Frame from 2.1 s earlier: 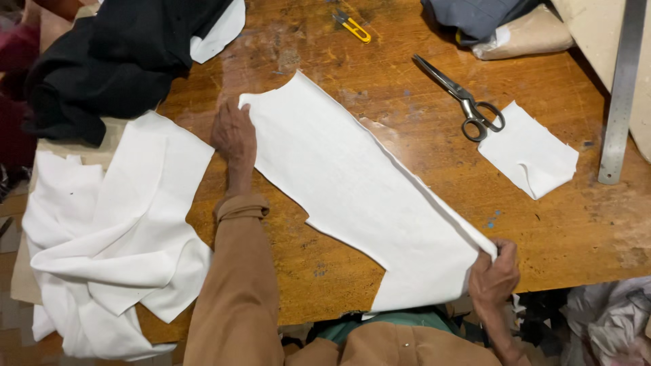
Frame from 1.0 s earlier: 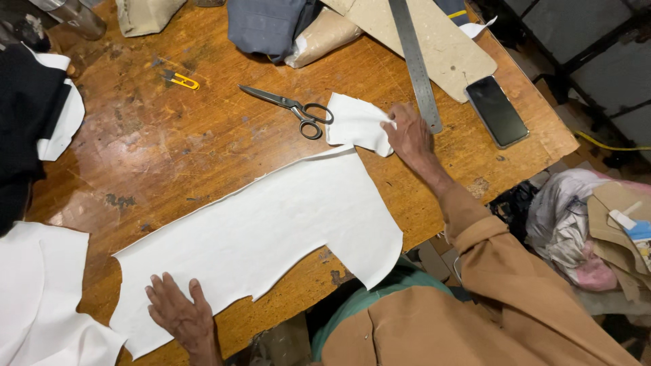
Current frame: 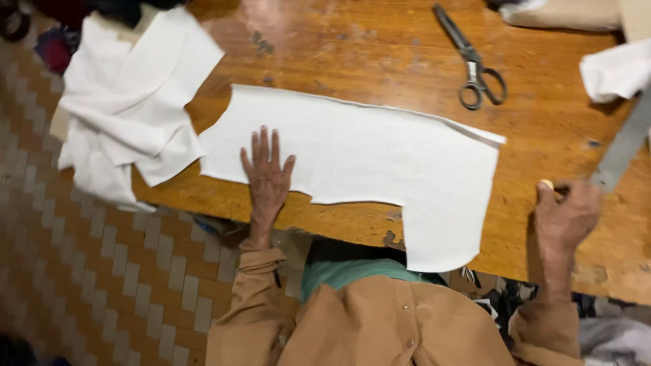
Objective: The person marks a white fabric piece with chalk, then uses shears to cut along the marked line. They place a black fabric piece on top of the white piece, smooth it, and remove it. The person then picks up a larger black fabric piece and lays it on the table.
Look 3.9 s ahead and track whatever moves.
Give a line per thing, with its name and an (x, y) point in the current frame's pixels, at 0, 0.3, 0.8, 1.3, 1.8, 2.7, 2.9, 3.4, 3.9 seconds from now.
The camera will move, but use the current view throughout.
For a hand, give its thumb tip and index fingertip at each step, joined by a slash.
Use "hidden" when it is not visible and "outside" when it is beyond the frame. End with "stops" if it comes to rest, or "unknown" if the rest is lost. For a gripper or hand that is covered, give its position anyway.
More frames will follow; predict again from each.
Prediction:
pale yellow tailor's chalk: (546, 185) (546, 177) (311, 151) (217, 159) (229, 156) (268, 154) (254, 158) (311, 156) (383, 163)
steel ruler: (626, 142) hidden hidden hidden hidden hidden hidden hidden (562, 171)
wide white fabric piece: (153, 97) (153, 97) (148, 93) (144, 110) stops
left hand: (294, 156)/(273, 131) (246, 154)/(227, 132) (152, 133)/(161, 126) (214, 169)/(206, 141) (216, 172)/(207, 142) (218, 173)/(209, 146) stops
right hand: (543, 188)/(555, 193) (531, 180)/(536, 181) (310, 152)/(314, 148) (224, 162)/(217, 155) (237, 160)/(229, 154) (270, 158)/(269, 154) (262, 162)/(258, 158) (313, 156)/(313, 154) (386, 159)/(386, 160)

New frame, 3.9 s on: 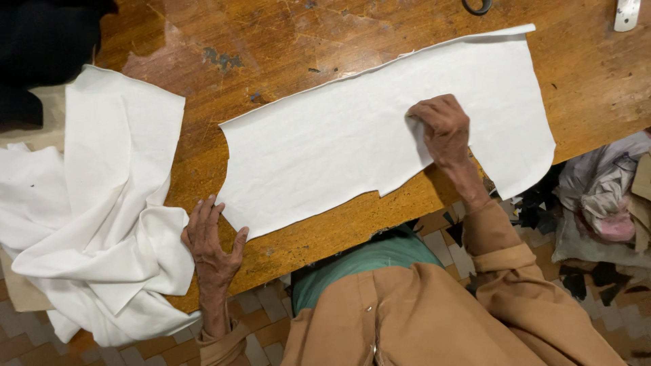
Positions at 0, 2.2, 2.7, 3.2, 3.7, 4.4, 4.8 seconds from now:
pale yellow tailor's chalk: (410, 115) hidden (266, 198) (218, 220) (262, 192) (293, 172) (280, 184)
left hand: (249, 229)/(222, 206) (214, 226)/(196, 210) (243, 222)/(222, 205) (241, 224)/(219, 205) (242, 226)/(218, 205) (257, 216)/(240, 197) (258, 217)/(242, 197)
right hand: (411, 110)/(411, 111) (505, 92)/(509, 86) (275, 190)/(272, 190) (242, 220)/(225, 215) (278, 187)/(271, 187) (306, 172)/(301, 167) (294, 181)/(289, 179)

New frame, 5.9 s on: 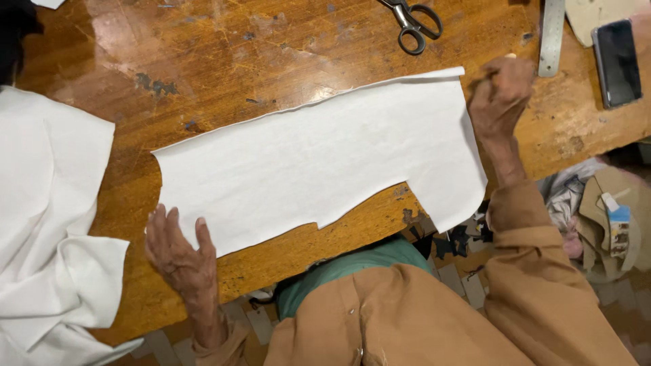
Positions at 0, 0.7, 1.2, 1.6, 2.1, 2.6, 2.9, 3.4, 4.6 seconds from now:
long white fabric panel: (320, 163) (309, 160) (325, 145) (379, 151) stops
large metal shears: (409, 20) (409, 20) (409, 20) (419, 3) (422, 7) (517, 53) (544, 90) (533, 117) (504, 119)
left hand: (200, 220)/(171, 210) (205, 135)/(161, 117) (327, 147)/(282, 132) (478, 142)/(450, 114) (446, 170)/(430, 166) (451, 166)/(434, 165) (462, 150)/(449, 151) (457, 127)/(445, 125) (463, 131)/(459, 127)
right hand: (497, 53)/(496, 51) (455, 89)/(464, 93) (433, 24)/(427, 9) (401, 11)/outside (394, 9)/outside (516, 69)/(512, 67) (568, 93)/(580, 81) (559, 82)/(576, 95) (536, 108)/(553, 107)

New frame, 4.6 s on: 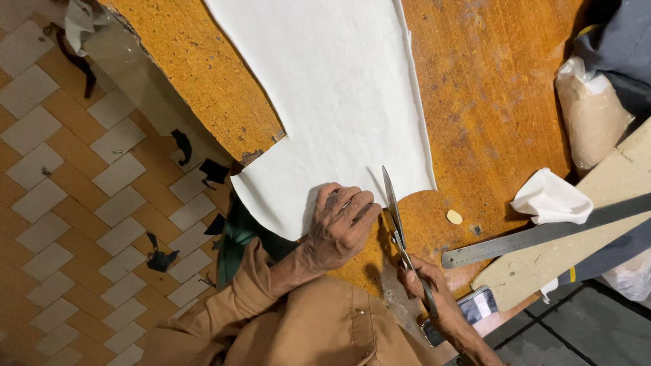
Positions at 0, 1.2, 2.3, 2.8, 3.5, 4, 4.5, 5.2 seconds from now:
large metal shears: (400, 239) (396, 207) (384, 170) (376, 154) (366, 130) (357, 103) (345, 68) (339, 60)
left hand: (369, 209)/(374, 202) (372, 212)/(374, 206) (314, 191)/(316, 181) (308, 189)/(309, 176) (307, 196)/(310, 178) (308, 193)/(309, 180) (308, 211)/(311, 193) outside
right hand: (406, 272)/(407, 288) (406, 242)/(409, 262) (394, 211)/(398, 229) (383, 196)/(379, 210) (372, 173)/(373, 193) (364, 149)/(364, 173) (353, 116)/(357, 147) (354, 107)/(354, 143)

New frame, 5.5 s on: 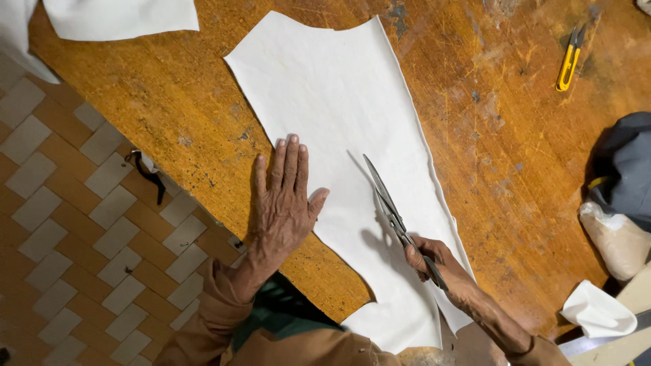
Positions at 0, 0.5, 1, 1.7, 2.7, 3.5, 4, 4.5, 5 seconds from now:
white fabric offcut: hidden hidden hidden hidden hidden hidden hidden (343, 199) (377, 265)
large metal shears: (398, 226) (399, 219) (394, 204) (386, 186) (372, 162) (355, 135) (343, 121) (490, 140) (558, 188)
left hand: (328, 191)/(302, 147) (327, 195)/(302, 150) (326, 195)/(301, 151) (328, 196)/(304, 152) (330, 198)/(307, 154) (331, 198)/(308, 155) (332, 199)/(307, 155) (332, 189)/(296, 136) (316, 212)/(310, 201)
right hand: (407, 249)/(412, 248) (412, 248)/(415, 253) (403, 231)/(408, 244) (389, 209)/(404, 224) (373, 181)/(394, 193) (356, 150)/(382, 155) (343, 136)/(362, 154) (467, 171)/(479, 190) (507, 277)/(502, 286)

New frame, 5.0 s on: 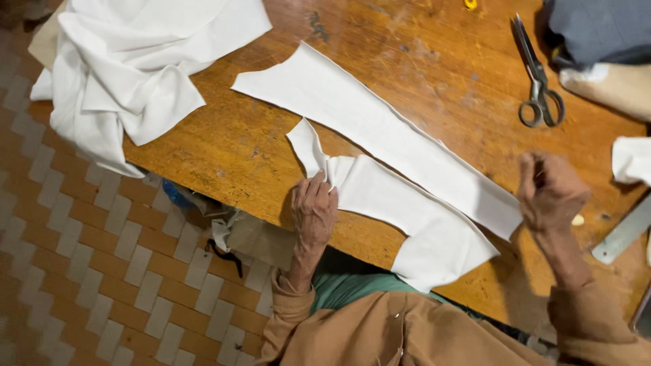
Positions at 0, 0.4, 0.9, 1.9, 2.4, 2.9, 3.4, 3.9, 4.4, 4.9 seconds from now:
long white fabric panel: (376, 127) (376, 127) (376, 127) (401, 136) (472, 123) (478, 123) stops
white fabric offcut: (402, 208) (442, 236) (621, 39) hidden hidden hidden hidden hidden (610, 117) (610, 117)
wide white fabric piece: (153, 61) (153, 61) (153, 61) (153, 61) (153, 61) (162, 33) (175, 90) (191, 103) (390, 162) (370, 164)
left hand: (335, 192)/(327, 185) (441, 276)/(451, 264) (329, 215)/(331, 193) (280, 125)/(274, 97) (203, 70)/(159, 43) (143, 71)/(141, 70) outside/(27, 140) (89, 51)/(97, 41) (243, 116)/(239, 79) (289, 179)/(269, 161)
right hand: (522, 164)/(525, 175) (444, 244)/(442, 232) (610, 90)/(589, 75) (493, 170)/(506, 176) (491, 165)/(498, 163) (434, 154)/(433, 145) (267, 117)/(320, 67) (300, 144)/(310, 139) (513, 182)/(545, 166) (488, 233)/(506, 234)

